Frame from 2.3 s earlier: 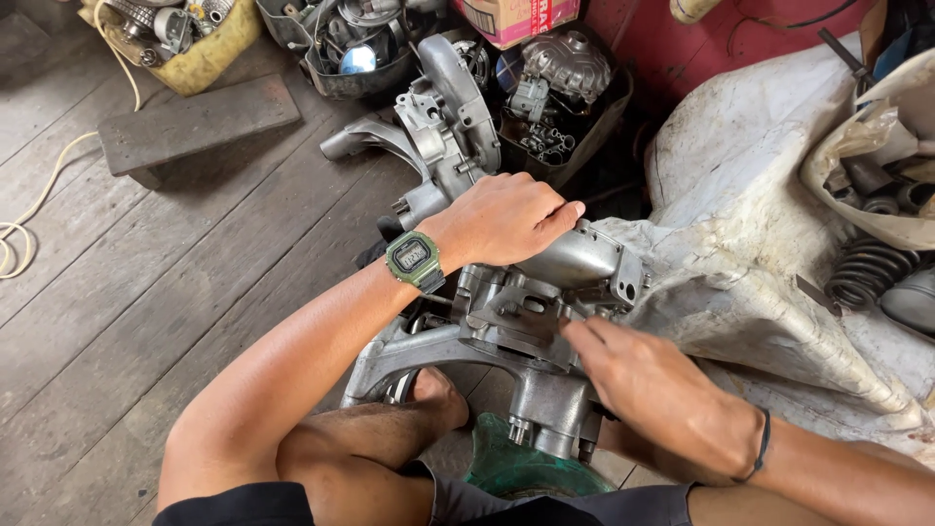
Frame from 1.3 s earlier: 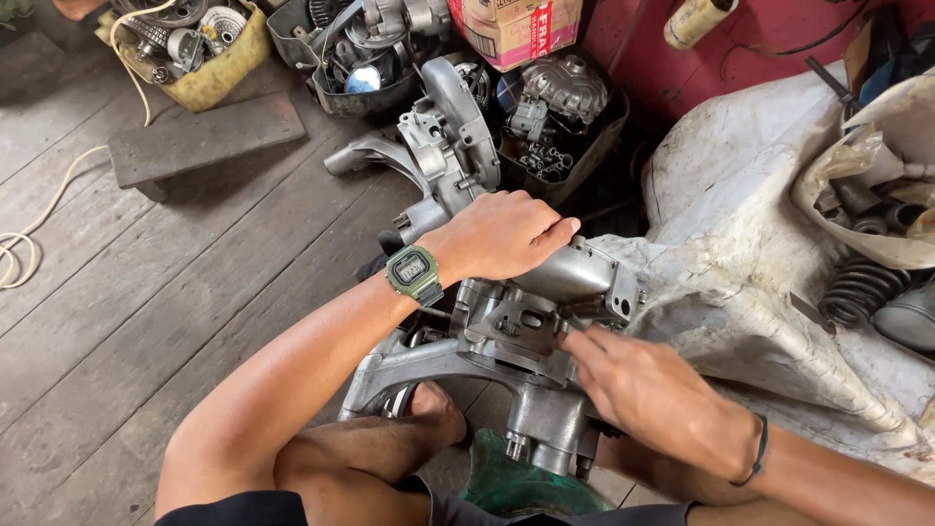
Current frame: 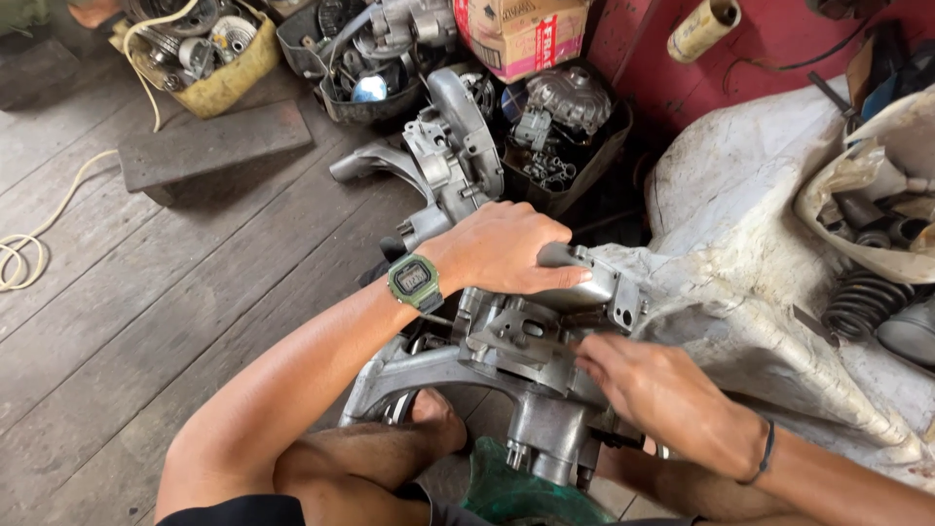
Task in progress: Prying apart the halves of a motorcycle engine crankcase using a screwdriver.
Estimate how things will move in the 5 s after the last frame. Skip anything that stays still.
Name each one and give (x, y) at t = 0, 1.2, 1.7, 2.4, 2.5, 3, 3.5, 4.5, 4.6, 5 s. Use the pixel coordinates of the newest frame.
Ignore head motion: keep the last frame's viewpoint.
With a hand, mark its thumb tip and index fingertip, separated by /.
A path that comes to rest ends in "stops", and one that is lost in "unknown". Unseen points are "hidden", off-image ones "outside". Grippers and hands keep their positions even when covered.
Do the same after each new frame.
slim bent metal hand tool: (567, 348) (585, 350) (586, 353) (588, 359) (579, 366) (583, 367) (576, 362) (537, 357) (546, 355) (567, 355)
right hand: (591, 370)/(579, 357) (611, 386)/(618, 389) (613, 357)/(620, 409) (614, 363)/(620, 413) (604, 397)/(598, 397) (611, 376)/(614, 420) (602, 390)/(621, 391) (563, 373)/(551, 365) (581, 373)/(567, 365) (607, 376)/(585, 375)

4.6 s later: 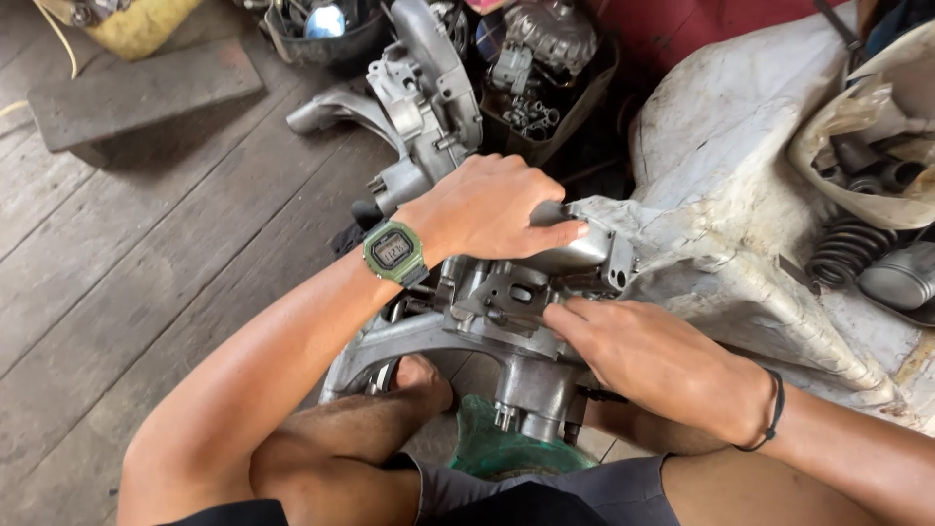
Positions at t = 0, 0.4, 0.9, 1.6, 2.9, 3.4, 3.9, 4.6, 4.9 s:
slim bent metal hand tool: (535, 319) (557, 318) (548, 321) (565, 324) (574, 326) (566, 328) (558, 324) (567, 330) (550, 327)
left hand: (581, 228)/(519, 228) (582, 227)/(519, 230) (585, 226)/(523, 233) (585, 232)/(537, 225) (582, 238)/(558, 199) (581, 239)/(543, 221) (580, 239)/(548, 216) (579, 239)/(554, 205) (580, 241)/(557, 208)
right hand: (572, 337)/(556, 328) (600, 338)/(576, 337) (581, 338)/(569, 338) (599, 350)/(629, 364) (590, 339)/(616, 344) (582, 342)/(613, 349) (595, 342)/(587, 340) (600, 343)/(612, 354) (606, 338)/(586, 360)

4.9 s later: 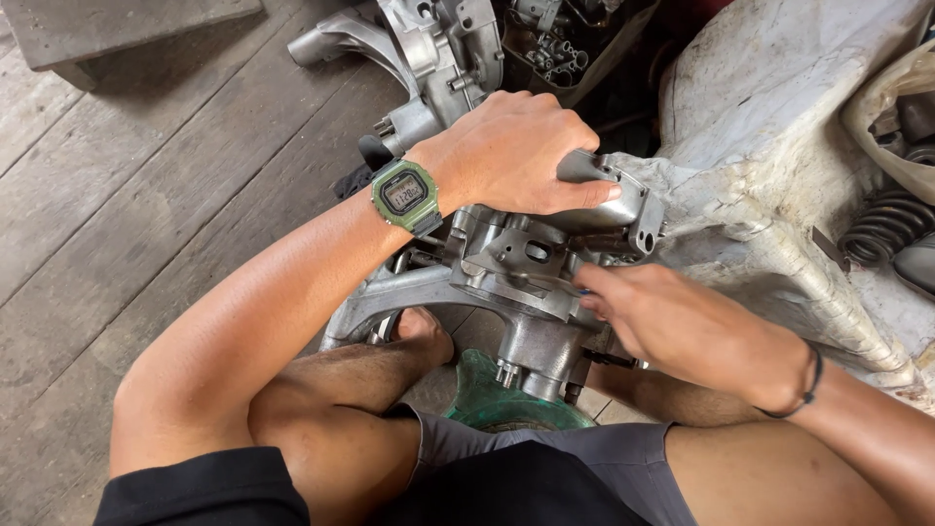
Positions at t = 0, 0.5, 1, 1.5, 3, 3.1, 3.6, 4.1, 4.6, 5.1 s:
slim bent metal hand tool: (570, 286) (573, 288) (550, 287) (529, 284) (489, 333) (486, 336) (482, 337) (467, 332) (486, 329) (491, 325)
left hand: (613, 194)/(588, 157) (613, 192)/(585, 153) (611, 193)/(586, 150) (610, 194)/(581, 160) (617, 189)/(566, 165) (616, 189)/(548, 173) stops
right hand: (629, 301)/(606, 323) (624, 300)/(614, 323) (563, 299)/(575, 300) (583, 297)/(566, 302) (485, 365)/(480, 338) (477, 363)/(464, 344) (472, 363)/(457, 360) (455, 351)/(439, 349) (475, 350)/(461, 346) (478, 342)/(466, 335)

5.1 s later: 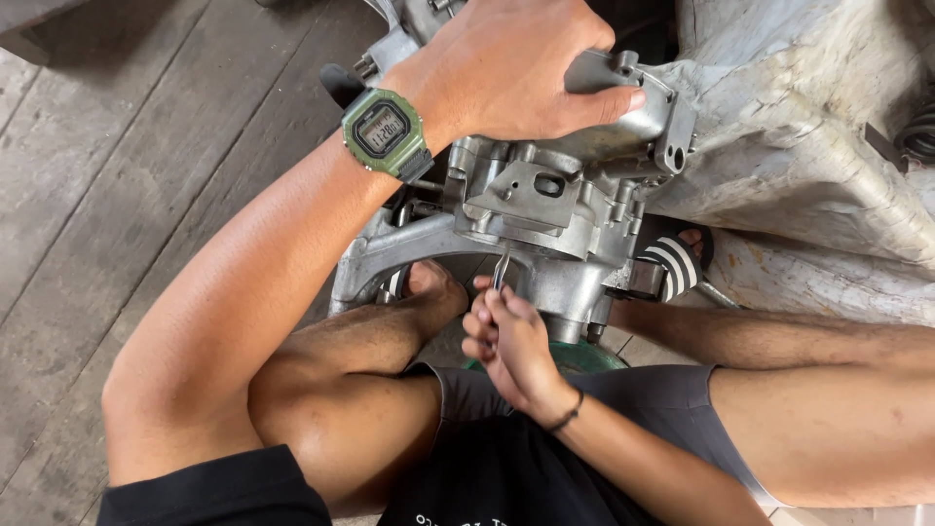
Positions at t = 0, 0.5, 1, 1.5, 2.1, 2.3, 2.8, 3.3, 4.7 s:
slim bent metal hand tool: (501, 272) (500, 265) (500, 259) (505, 254) (499, 291) (502, 294) (553, 313) (540, 293) (441, 316)
left hand: (636, 100)/(550, 84) (637, 101)/(553, 84) (635, 101)/(563, 80) (633, 98)/(590, 53) (634, 103)/(594, 61) (633, 105)/(584, 67) (632, 99)/(577, 66) (632, 99)/(597, 48) (634, 101)/(556, 82)
right hand: (488, 291)/(475, 284) (489, 284)/(480, 277) (493, 286)/(486, 272) (492, 263)/(488, 260) (497, 311)/(476, 315) (500, 319)/(481, 325) (546, 330)/(530, 330) (534, 305)/(519, 307) (439, 362)/(430, 313)

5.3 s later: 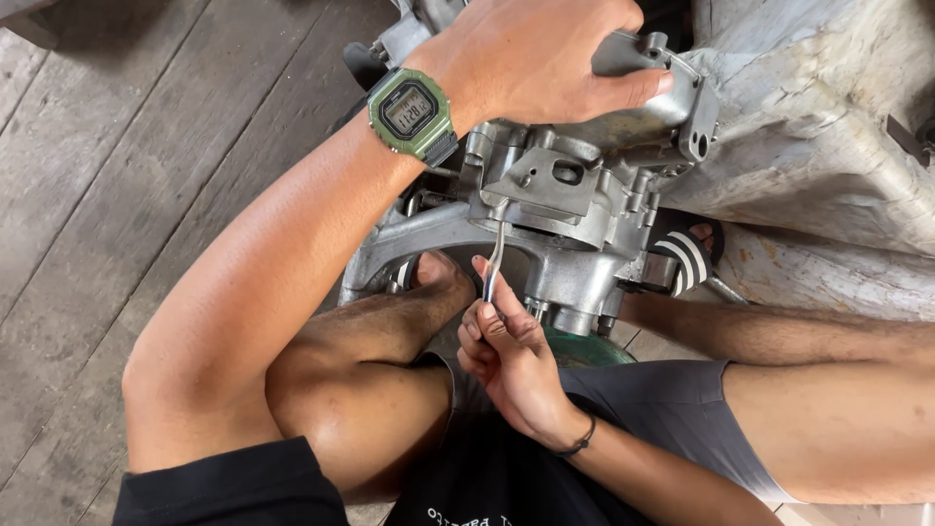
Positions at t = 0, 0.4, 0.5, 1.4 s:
slim bent metal hand tool: (492, 272) (477, 294) (513, 298) (638, 270)
left hand: (663, 88)/(616, 46) (664, 86)/(615, 44) (664, 91)/(588, 69) (657, 92)/(572, 80)
right hand: (479, 314)/(473, 262) (475, 333)/(462, 291) (508, 340)/(494, 308) (648, 291)/(638, 282)

